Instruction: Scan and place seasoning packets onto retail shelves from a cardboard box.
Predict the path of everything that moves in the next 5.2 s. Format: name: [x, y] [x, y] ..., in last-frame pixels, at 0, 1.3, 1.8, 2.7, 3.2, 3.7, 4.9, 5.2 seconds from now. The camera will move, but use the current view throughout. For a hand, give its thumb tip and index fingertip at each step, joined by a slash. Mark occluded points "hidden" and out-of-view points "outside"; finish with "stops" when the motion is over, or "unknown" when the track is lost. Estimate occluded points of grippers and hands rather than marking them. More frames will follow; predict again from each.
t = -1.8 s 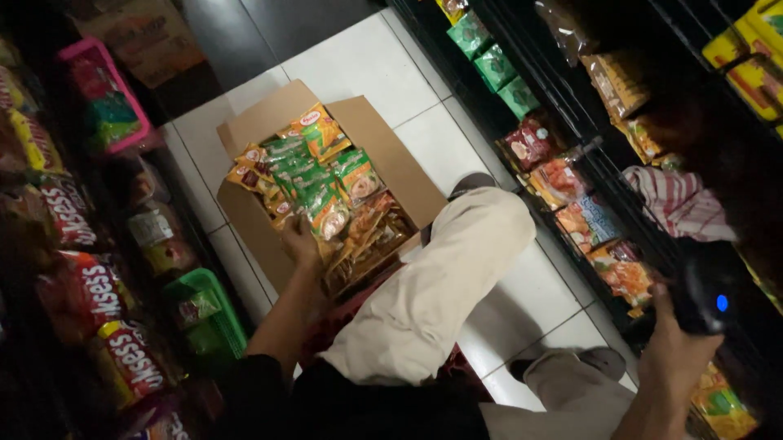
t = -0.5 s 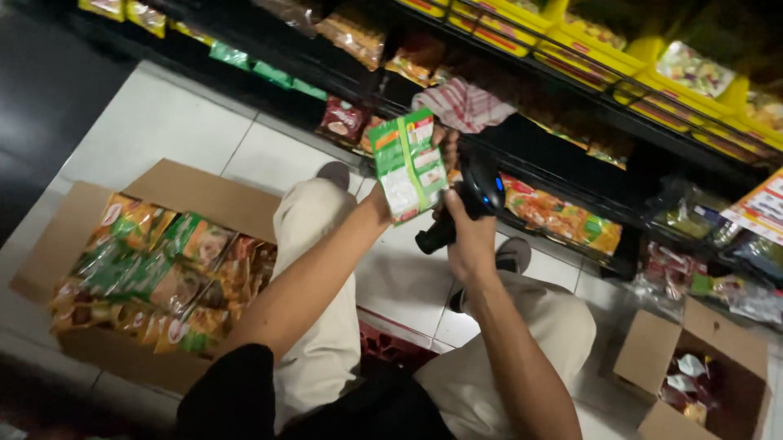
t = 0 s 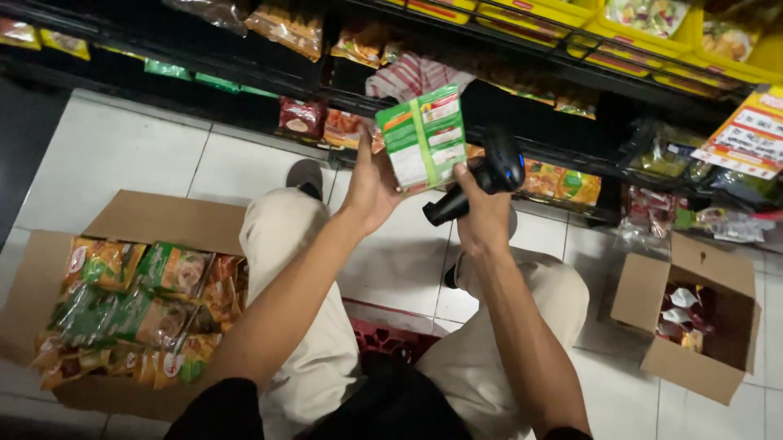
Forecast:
bundle of green seasoning packets: [423, 139] [428, 122] [427, 118] [423, 116] [418, 112] [414, 108] [401, 102] [399, 99]
black handheld barcode scanner: [489, 174] [496, 168] [495, 167] [496, 167] [494, 171] [488, 170] [474, 185] [474, 184]
left hand: [364, 129]/[415, 130] [434, 177]/[422, 132] [433, 175]/[422, 129] [431, 173]/[420, 128] [427, 169]/[413, 127] [423, 166]/[409, 123] [410, 157]/[396, 117] [409, 156]/[396, 117]
right hand: [456, 171]/[470, 159] [466, 173]/[479, 159] [468, 172]/[480, 156] [468, 172]/[479, 158] [473, 171]/[477, 159] [469, 172]/[469, 164] [451, 198]/[453, 206] [451, 201]/[452, 208]

